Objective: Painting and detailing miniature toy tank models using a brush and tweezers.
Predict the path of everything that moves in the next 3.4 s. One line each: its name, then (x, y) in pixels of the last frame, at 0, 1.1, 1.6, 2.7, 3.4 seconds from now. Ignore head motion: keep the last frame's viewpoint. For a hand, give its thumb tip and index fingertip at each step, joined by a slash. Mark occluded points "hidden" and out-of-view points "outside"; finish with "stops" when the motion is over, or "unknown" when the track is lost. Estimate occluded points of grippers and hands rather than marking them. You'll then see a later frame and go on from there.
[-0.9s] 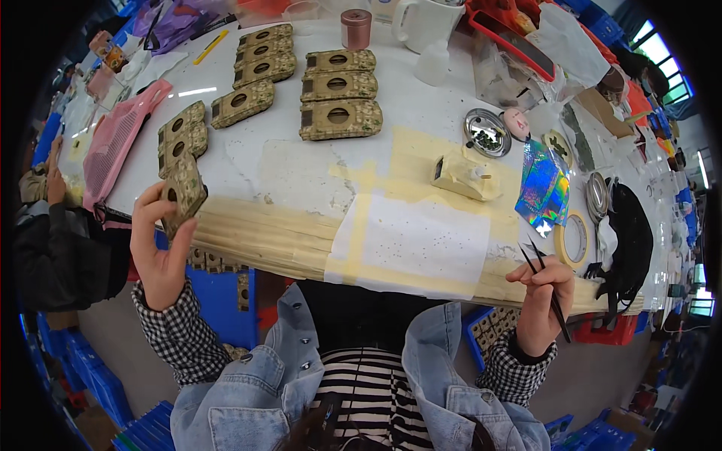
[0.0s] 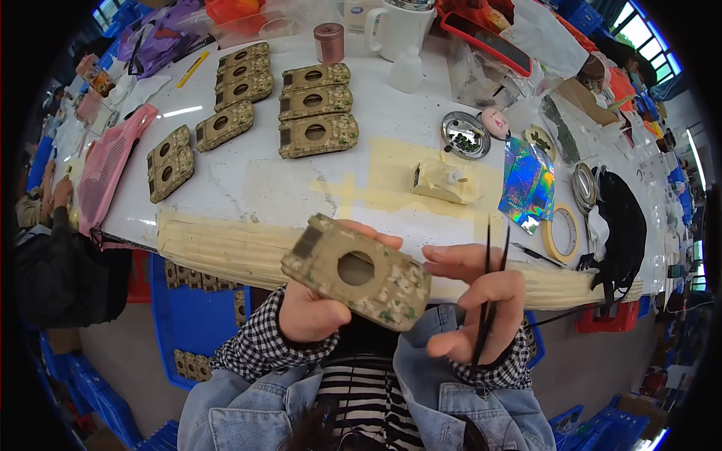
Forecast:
camouflage toy tank hull: (357, 272) (360, 233) (386, 242) (385, 241) (337, 224)
black tweezers: (492, 291) (504, 209) (491, 261) (480, 261) (491, 212)
thin wooden applicator stick: (461, 179) (468, 176) (450, 254) (438, 247) (463, 173)
left hand: (342, 317)/(371, 227) (315, 221)/(374, 194) (355, 230)/(396, 207) (356, 231)/(395, 207) (294, 217)/(340, 185)
right hand: (416, 354)/(467, 299) (478, 185)/(487, 173) (446, 256)/(447, 238) (440, 249)/(443, 236) (472, 180)/(480, 170)

